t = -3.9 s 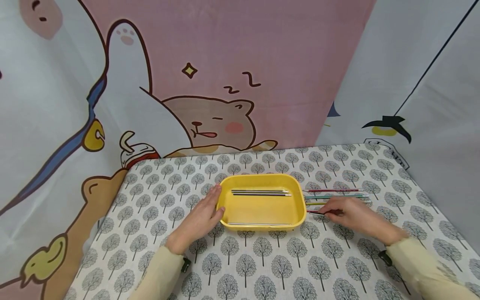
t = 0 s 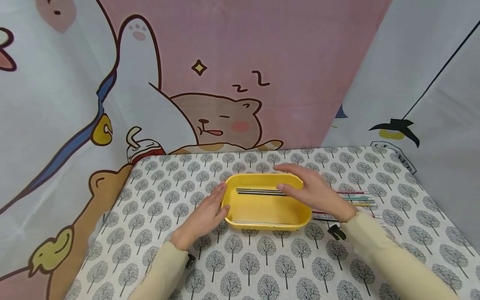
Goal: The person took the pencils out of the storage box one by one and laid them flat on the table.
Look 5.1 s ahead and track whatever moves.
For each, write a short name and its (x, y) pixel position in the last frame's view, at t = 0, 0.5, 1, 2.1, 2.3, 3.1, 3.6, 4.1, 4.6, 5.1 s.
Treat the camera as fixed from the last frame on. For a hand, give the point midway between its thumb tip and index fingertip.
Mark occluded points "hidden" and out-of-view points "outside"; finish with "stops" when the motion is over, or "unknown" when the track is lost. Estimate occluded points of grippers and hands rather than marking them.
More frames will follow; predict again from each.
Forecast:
right hand: (281, 178) (260, 172) (250, 174) (249, 191) (250, 193) (252, 197) (254, 200) (255, 200) (254, 198) (253, 192)

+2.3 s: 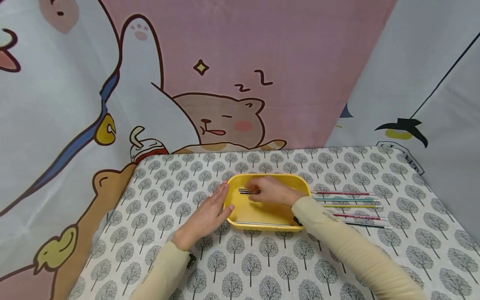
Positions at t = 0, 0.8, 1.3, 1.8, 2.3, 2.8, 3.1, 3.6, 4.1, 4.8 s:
dark blue pencil: (269, 194) (269, 196) (269, 198) (269, 199) (268, 198) (268, 194) (268, 190) (269, 184) (273, 183) (289, 185)
right hand: (252, 194) (254, 197) (257, 200) (258, 201) (256, 198) (255, 193) (255, 189) (257, 183) (261, 181) (279, 185)

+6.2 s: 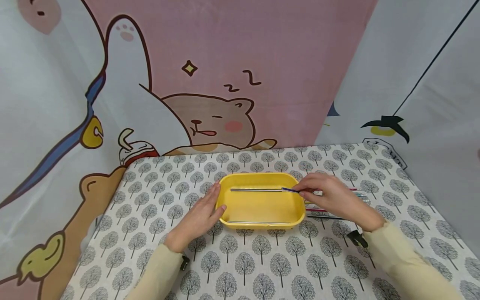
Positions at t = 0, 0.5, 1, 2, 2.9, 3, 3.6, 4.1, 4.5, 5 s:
dark blue pencil: (311, 194) (323, 201) (332, 208) (338, 219) (340, 223) (340, 223) (340, 224) stops
right hand: (303, 193) (315, 200) (325, 207) (331, 217) (328, 223) (327, 223) (327, 225) (328, 226) (327, 224) (327, 212)

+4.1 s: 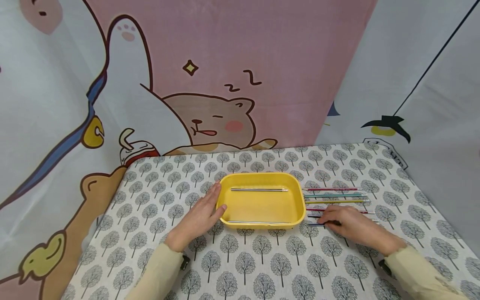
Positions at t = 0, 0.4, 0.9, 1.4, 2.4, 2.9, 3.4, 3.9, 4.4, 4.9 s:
right hand: (328, 226) (327, 223) (328, 212) (313, 197) (263, 177) (248, 174) (243, 180) (241, 187) (244, 190) (245, 195)

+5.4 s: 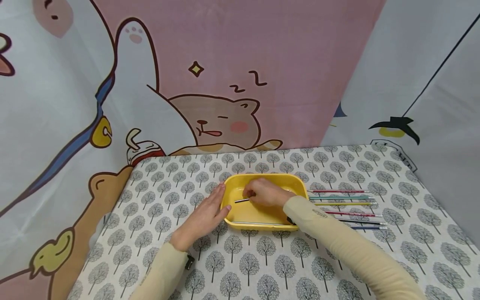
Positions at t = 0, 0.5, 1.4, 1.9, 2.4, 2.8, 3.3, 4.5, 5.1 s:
black and white striped pencil: (263, 197) (263, 196) (261, 190) (263, 183) (271, 181) (279, 183) (292, 189) (321, 206) (335, 220)
right hand: (253, 198) (254, 199) (251, 188) (253, 182) (262, 179) (272, 182) (285, 189) (313, 206) (328, 218)

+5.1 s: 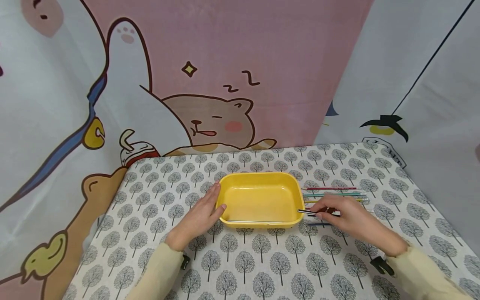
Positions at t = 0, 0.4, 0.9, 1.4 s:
black and white striped pencil: (328, 216) (336, 223) (340, 230) (341, 232)
right hand: (321, 215) (327, 223) (329, 231) (330, 233)

